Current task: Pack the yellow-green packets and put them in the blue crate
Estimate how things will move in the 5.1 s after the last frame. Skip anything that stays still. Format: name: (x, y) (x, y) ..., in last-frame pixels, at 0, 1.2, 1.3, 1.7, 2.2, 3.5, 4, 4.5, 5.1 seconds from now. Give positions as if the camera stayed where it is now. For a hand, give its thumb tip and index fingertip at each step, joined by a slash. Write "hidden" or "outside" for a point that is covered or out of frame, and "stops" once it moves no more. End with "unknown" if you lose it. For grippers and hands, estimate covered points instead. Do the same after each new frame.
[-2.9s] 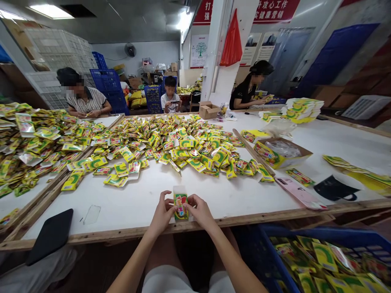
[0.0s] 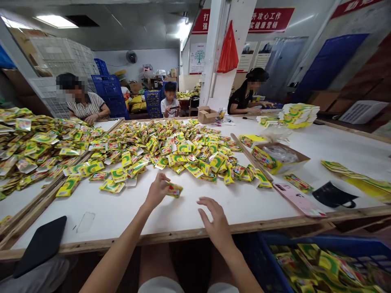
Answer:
yellow-green packet: (173, 190) (176, 217) (176, 217) (176, 217) hidden hidden hidden hidden hidden
yellow-green packet: hidden (137, 168) (137, 168) (137, 168) (139, 165) (179, 213) (177, 216) (170, 214) (173, 221)
left hand: (168, 187)/(168, 180) (174, 204)/(175, 202) (174, 203)/(174, 201) (172, 204)/(173, 199) (145, 172)/(137, 164) (170, 204)/(170, 199) (168, 205)/(167, 203) (166, 206)/(163, 195) (171, 213)/(169, 200)
right hand: (200, 208)/(197, 202) (178, 202)/(177, 203) (178, 202)/(176, 202) (181, 205)/(180, 205) unknown

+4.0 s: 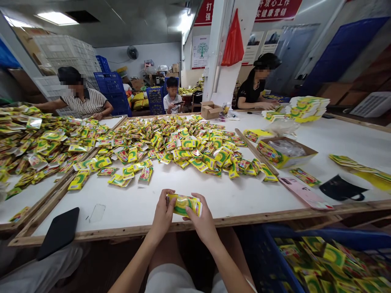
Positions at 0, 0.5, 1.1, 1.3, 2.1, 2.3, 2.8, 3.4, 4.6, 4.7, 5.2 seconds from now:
yellow-green packet: (185, 206) (178, 205) (181, 211) (182, 213) (185, 215) (183, 213) (184, 210) stops
left hand: (175, 197)/(174, 195) (173, 198)/(169, 188) (179, 204)/(176, 192) (180, 204)/(177, 193) (182, 206)/(178, 192) (181, 204)/(179, 195) (182, 203)/(181, 191) stops
right hand: (186, 205)/(191, 195) (188, 203)/(189, 201) (184, 200)/(184, 192) (184, 199)/(182, 196) (186, 197)/(183, 191) (189, 197)/(184, 196) (186, 203)/(185, 191) (185, 201)/(186, 189) (187, 203)/(185, 192) (187, 202)/(185, 191) (186, 196)/(184, 191)

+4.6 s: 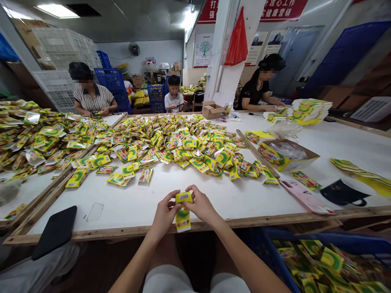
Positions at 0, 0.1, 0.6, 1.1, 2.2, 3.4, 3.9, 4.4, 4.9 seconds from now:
yellow-green packet: (183, 211) (183, 211) (184, 212) (184, 202) (181, 210) hidden hidden hidden hidden
yellow-green packet: (145, 176) (145, 176) (145, 176) (145, 176) (145, 176) (149, 173) (183, 198) (186, 207) (186, 209)
left hand: (182, 204)/(182, 192) (182, 204)/(182, 192) (182, 204)/(180, 192) (180, 196)/(183, 203) (180, 198)/(180, 196) (154, 179)/(145, 172) (176, 196)/(175, 183) (182, 199)/(183, 195) (184, 196)/(184, 195)
right hand: (187, 204)/(186, 193) (187, 204)/(185, 192) (187, 198)/(184, 192) (190, 207)/(185, 202) (183, 197)/(181, 196) (283, 212)/(282, 209) (185, 199)/(188, 190) (187, 195)/(187, 196) (187, 195)/(186, 196)

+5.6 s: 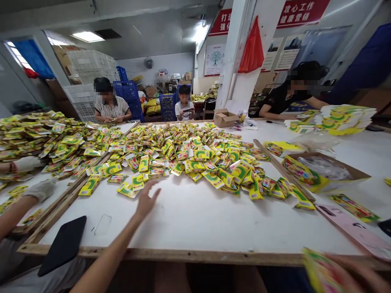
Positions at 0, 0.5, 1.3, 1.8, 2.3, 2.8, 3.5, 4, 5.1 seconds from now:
bunch of yellow-green packets: hidden hidden (194, 208) (197, 200) (197, 200) (197, 200) (197, 200) (197, 200) hidden
yellow-green packet: hidden hidden hidden (198, 222) (180, 233) (183, 232) (183, 235) (203, 237) hidden

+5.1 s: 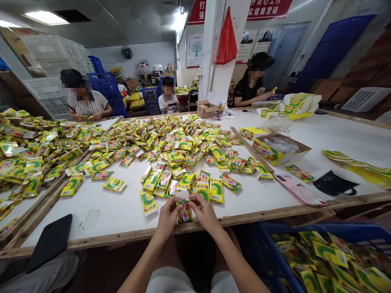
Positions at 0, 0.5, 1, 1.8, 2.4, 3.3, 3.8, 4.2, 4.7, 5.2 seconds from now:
yellow-green packet: (148, 203) (148, 203) (148, 203) (169, 213) (173, 208) (170, 213) (173, 212) hidden hidden hidden
yellow-green packet: (203, 194) (203, 194) (203, 194) (203, 194) (203, 194) (203, 194) (203, 194) (202, 200) (187, 199) (182, 209)
left hand: (183, 205)/(182, 203) (182, 204)/(184, 201) (182, 207)/(185, 203) (165, 197)/(167, 198) (171, 201)/(165, 193) (169, 201)/(170, 200) (171, 204)/(172, 199) (201, 203)/(197, 193) (191, 200)/(190, 198) (181, 199)/(182, 198)
right hand: (190, 202)/(188, 200) (186, 203)/(184, 202) (187, 204)/(184, 204) (180, 210)/(179, 201) (180, 208)/(180, 194) (174, 199)/(171, 201) (181, 204)/(178, 202) (249, 207)/(249, 204) (198, 205)/(193, 201) (187, 197)/(185, 197)

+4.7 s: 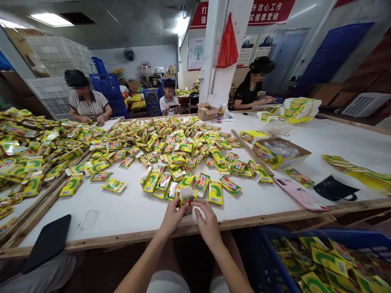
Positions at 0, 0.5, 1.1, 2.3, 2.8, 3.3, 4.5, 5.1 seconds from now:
yellow-green packet: (187, 201) (182, 211) (181, 210) hidden hidden hidden hidden hidden
yellow-green packet: (186, 182) (186, 182) (186, 182) (181, 212) (184, 213) (183, 214) hidden hidden
yellow-green packet: (152, 181) (152, 181) (152, 181) (152, 181) (152, 181) (152, 181) (151, 186) (184, 211)
left hand: (191, 203)/(190, 200) (180, 202)/(181, 200) (179, 198)/(180, 198) (179, 200)/(176, 194) (180, 205)/(180, 202) (181, 202)/(181, 201) (148, 190)/(142, 183) (184, 212)/(179, 196)
right hand: (197, 208)/(193, 203) (186, 199)/(185, 199) (184, 196)/(183, 198) (186, 206)/(186, 201) (187, 200)/(185, 202) (184, 201)/(183, 201) (205, 207)/(205, 202) (189, 205)/(189, 196)

